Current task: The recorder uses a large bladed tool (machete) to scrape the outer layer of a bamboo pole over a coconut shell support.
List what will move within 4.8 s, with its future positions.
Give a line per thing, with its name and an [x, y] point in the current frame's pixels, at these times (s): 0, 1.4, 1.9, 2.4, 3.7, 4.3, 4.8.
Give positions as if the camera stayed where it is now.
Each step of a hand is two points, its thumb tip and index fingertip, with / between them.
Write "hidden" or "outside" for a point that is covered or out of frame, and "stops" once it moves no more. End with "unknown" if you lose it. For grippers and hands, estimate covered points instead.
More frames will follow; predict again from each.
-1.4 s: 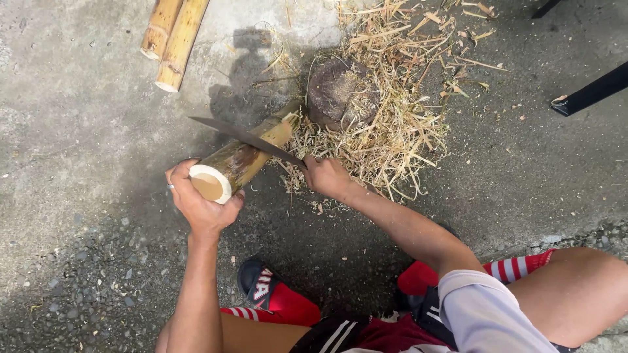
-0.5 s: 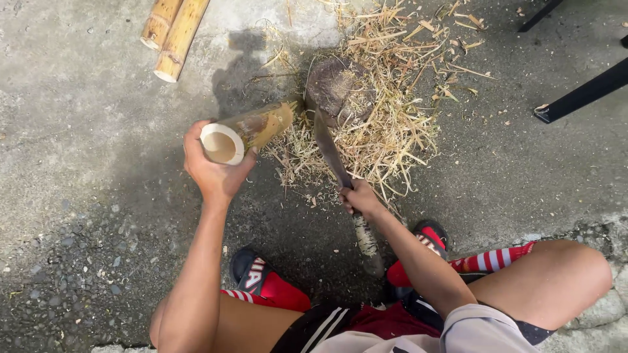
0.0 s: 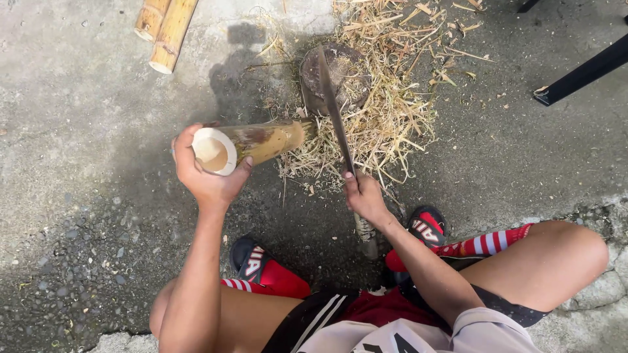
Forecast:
partly scraped bamboo pole: [257, 142] [250, 154] [250, 155] [248, 155] [230, 136] [254, 121] [260, 139]
machete: [343, 142] [290, 144] [266, 150] [284, 150] [334, 146] [334, 138] [243, 140]
left hand: [246, 157]/[204, 129] [234, 178]/[188, 152] [235, 181]/[188, 154] [232, 180]/[186, 153] [197, 140]/[148, 130] [253, 141]/[207, 102] [259, 173]/[218, 145]
right hand: [347, 174]/[347, 186] [319, 176]/[322, 185] [308, 181]/[311, 187] [308, 173]/[313, 178] [345, 175]/[351, 178] [347, 171]/[346, 174] [290, 181]/[295, 181]

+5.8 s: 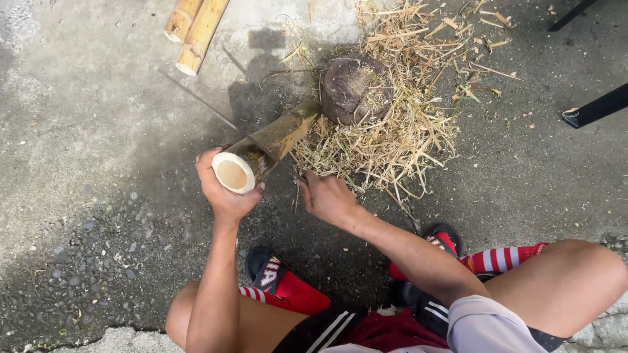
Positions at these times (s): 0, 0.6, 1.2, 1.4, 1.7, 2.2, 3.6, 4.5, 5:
machete: [258, 145] [277, 135] [261, 139] [289, 127] [279, 132] [300, 125] [335, 151] [243, 146] [266, 138]
right hand: [303, 180]/[311, 188] [305, 169]/[309, 175] [306, 168]/[310, 172] [312, 155]/[316, 162] [306, 164]/[311, 170] [319, 149]/[324, 156] [343, 180]/[344, 190] [299, 188]/[302, 188] [304, 178]/[307, 180]

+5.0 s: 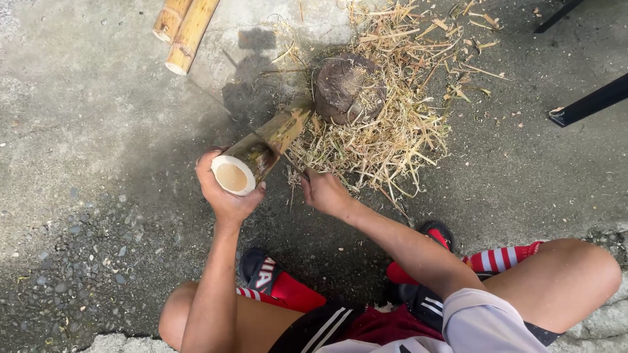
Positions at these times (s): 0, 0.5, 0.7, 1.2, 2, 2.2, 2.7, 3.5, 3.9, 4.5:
machete: [265, 141] [283, 139] [250, 151] [284, 137] [281, 138] [257, 141] [281, 136] [268, 137] [274, 141] [288, 133]
left hand: [261, 181]/[218, 153] [262, 182]/[219, 154] [262, 181]/[217, 154] [258, 182]/[215, 153] [256, 179]/[215, 153] [254, 176]/[210, 151] [251, 175]/[206, 153] [250, 176]/[205, 155] stops
right hand: [303, 181]/[305, 183] [307, 169]/[309, 178] [297, 185]/[302, 185] [309, 172]/[309, 180] [310, 171]/[312, 174] [297, 181]/[300, 179] [303, 170]/[303, 174] [301, 172]/[305, 179] [305, 172]/[309, 177] [307, 166]/[308, 171]

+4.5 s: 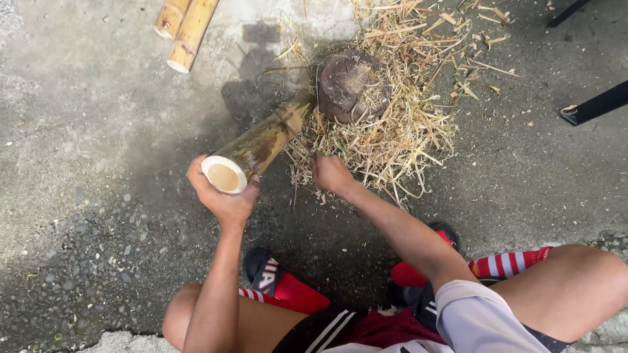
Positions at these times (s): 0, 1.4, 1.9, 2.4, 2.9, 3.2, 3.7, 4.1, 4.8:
partly scraped bamboo pole: [258, 145] [255, 148] [257, 149] [255, 149] [253, 151] [251, 147] [250, 148] [247, 156] [248, 146]
machete: [289, 129] [284, 134] [293, 124] [279, 135] [275, 136] [258, 135] [293, 125] [295, 130] [297, 118]
left hand: [253, 174]/[207, 156] [249, 180]/[203, 159] [251, 184]/[206, 162] [250, 182]/[205, 161] [251, 184]/[205, 162] [244, 181]/[201, 159] stops
right hand: [309, 163]/[310, 168] [308, 159]/[310, 163] [320, 142]/[326, 150] [312, 157]/[321, 160] [304, 158]/[307, 164] [303, 163]/[310, 165] [313, 147]/[317, 155] [317, 150]/[323, 153] [319, 148]/[325, 153]

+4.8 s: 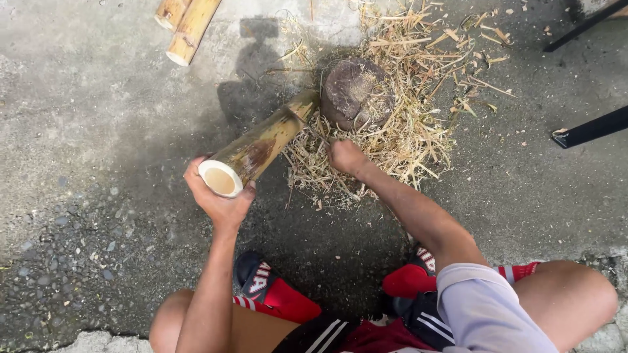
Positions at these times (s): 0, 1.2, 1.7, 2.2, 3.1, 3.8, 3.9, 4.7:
partly scraped bamboo pole: [257, 147] [255, 151] [257, 141] [281, 162] [280, 163] [279, 160] [279, 163] [268, 163]
machete: [302, 123] [334, 131] [369, 169] [312, 157] [260, 164] [279, 155] [279, 148] [283, 140]
left hand: [249, 181]/[206, 160] [251, 180]/[203, 161] [244, 164]/[205, 113] [283, 182]/[238, 150] [281, 192]/[233, 168] [279, 190]/[231, 165] [278, 190]/[231, 165] [263, 190]/[215, 166]
right hand: [322, 153]/[327, 158] [349, 162]/[350, 158] [374, 204]/[369, 207] [336, 199]/[335, 202] [308, 202]/[311, 195] [308, 187]/[312, 183] [310, 181]/[312, 181] [312, 175]/[318, 180]

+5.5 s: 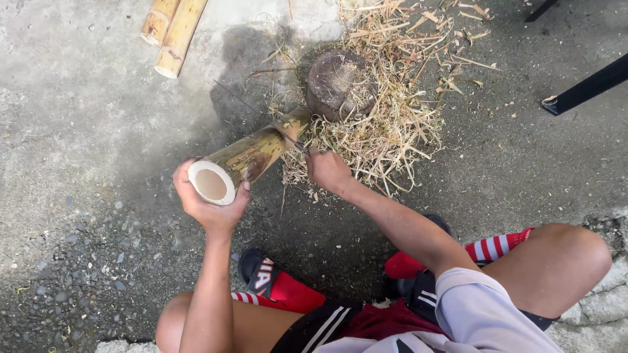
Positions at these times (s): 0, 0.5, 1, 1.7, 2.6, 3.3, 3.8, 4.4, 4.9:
partly scraped bamboo pole: [249, 155] [250, 156] [249, 157] [262, 160] [262, 160] [260, 161] [264, 165] [258, 162] [257, 163]
machete: [282, 132] [266, 146] [311, 138] [236, 162] [244, 162] [230, 167] [262, 155] [269, 146] [253, 159]
left hand: [245, 181]/[196, 163] [245, 181]/[196, 162] [247, 180]/[201, 161] [277, 197]/[217, 167] [277, 198]/[215, 172] [265, 193]/[214, 172] [267, 193]/[219, 172] [260, 188]/[213, 170] [256, 190]/[211, 171]
right hand: [308, 158]/[312, 164] [310, 163]/[314, 162] [336, 162]/[338, 161] [292, 196]/[295, 190] [296, 195]/[302, 195] [291, 197]/[297, 192] [295, 182]/[300, 185] [299, 183]/[303, 188] [297, 192]/[304, 193]

